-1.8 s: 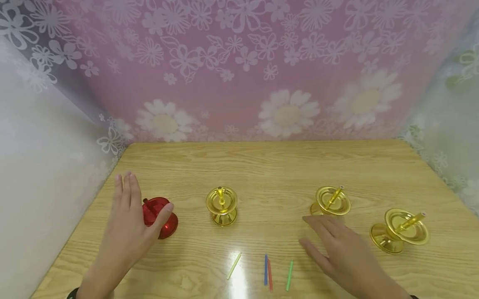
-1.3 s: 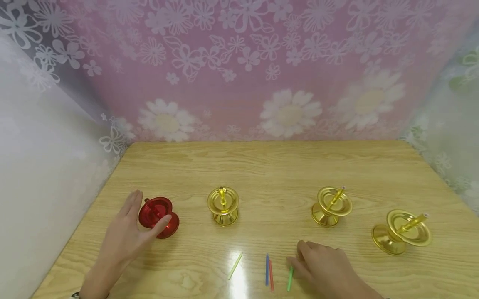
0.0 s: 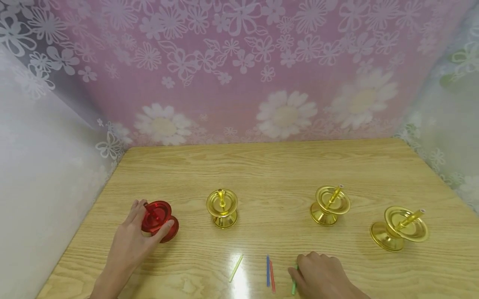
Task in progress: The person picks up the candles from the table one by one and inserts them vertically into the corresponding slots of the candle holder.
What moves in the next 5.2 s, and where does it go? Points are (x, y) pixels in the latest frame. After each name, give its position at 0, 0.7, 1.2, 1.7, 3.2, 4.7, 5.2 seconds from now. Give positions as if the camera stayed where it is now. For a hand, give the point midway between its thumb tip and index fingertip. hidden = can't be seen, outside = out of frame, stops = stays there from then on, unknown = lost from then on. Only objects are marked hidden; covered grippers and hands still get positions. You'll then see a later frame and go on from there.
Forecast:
green candle: (295, 281) hidden hidden hidden (147, 198) (137, 196) (137, 193)
right hand: (303, 274) (302, 272) (302, 271) (294, 259) (152, 195) (144, 195) (145, 195)

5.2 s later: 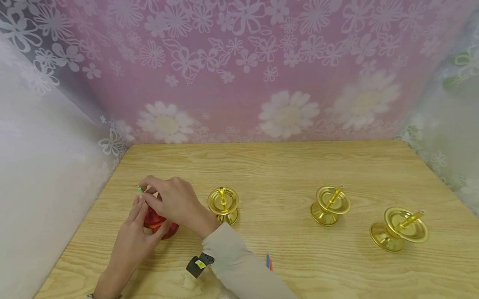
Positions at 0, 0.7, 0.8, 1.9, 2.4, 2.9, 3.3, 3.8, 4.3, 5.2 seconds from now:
red candle: (271, 265) (271, 265) (271, 265) (271, 265) (271, 265) (271, 265) (271, 265) (271, 265) (271, 265) (276, 277)
left hand: (168, 209) (169, 211) (169, 211) (169, 213) (167, 210) (161, 211) (177, 217) (213, 202) (225, 195) (231, 197)
right hand: (148, 192) (149, 196) (150, 196) (155, 193) (162, 193) (180, 203) (204, 218) (265, 236) (285, 257) (279, 263)

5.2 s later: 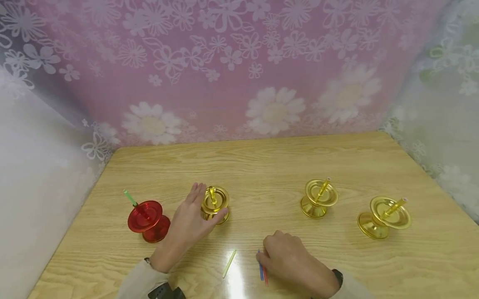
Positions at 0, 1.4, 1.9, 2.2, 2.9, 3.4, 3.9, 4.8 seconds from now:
red candle: (266, 273) hidden hidden hidden (264, 237) (250, 224) (236, 209) (211, 180)
right hand: (270, 259) (283, 263) (282, 260) (273, 252) (272, 235) (256, 225) (238, 210) (215, 177)

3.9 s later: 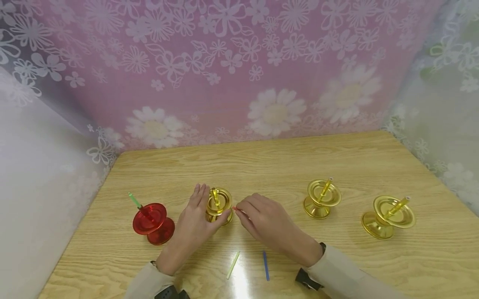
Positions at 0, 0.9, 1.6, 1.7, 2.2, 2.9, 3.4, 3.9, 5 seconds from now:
red candle: (238, 209) (214, 181) stops
right hand: (241, 211) (217, 178) (215, 182) (216, 183) (215, 182) (216, 183) (216, 184) (218, 185) (244, 183)

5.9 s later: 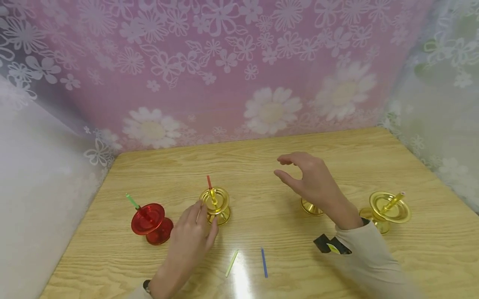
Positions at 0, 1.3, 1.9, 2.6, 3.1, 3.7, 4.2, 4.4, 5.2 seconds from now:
blue candle: (264, 262) (264, 262) (264, 262) (264, 262) hidden hidden hidden hidden (311, 178)
left hand: (216, 211) (263, 254) (266, 262) (261, 261) (268, 257) (263, 257) (276, 251) (288, 240) (317, 184)
right hand: (282, 167) (325, 180) (324, 185) (324, 188) stops

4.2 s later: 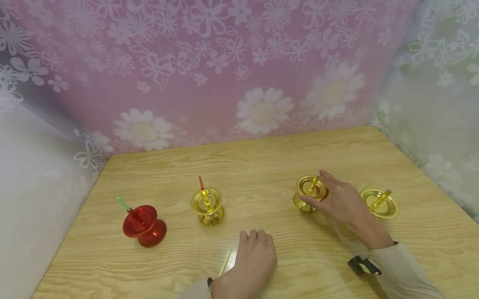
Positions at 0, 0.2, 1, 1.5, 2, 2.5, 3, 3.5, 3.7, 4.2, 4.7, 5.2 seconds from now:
blue candle: hidden hidden (301, 177) (319, 158) (322, 163) (326, 162) (323, 160) (327, 161) (324, 160) stops
left hand: (269, 249) (280, 238) (308, 182) (326, 160) (330, 161) (332, 163) (329, 161) (332, 163) (332, 163) (330, 163) (327, 168) (326, 168)

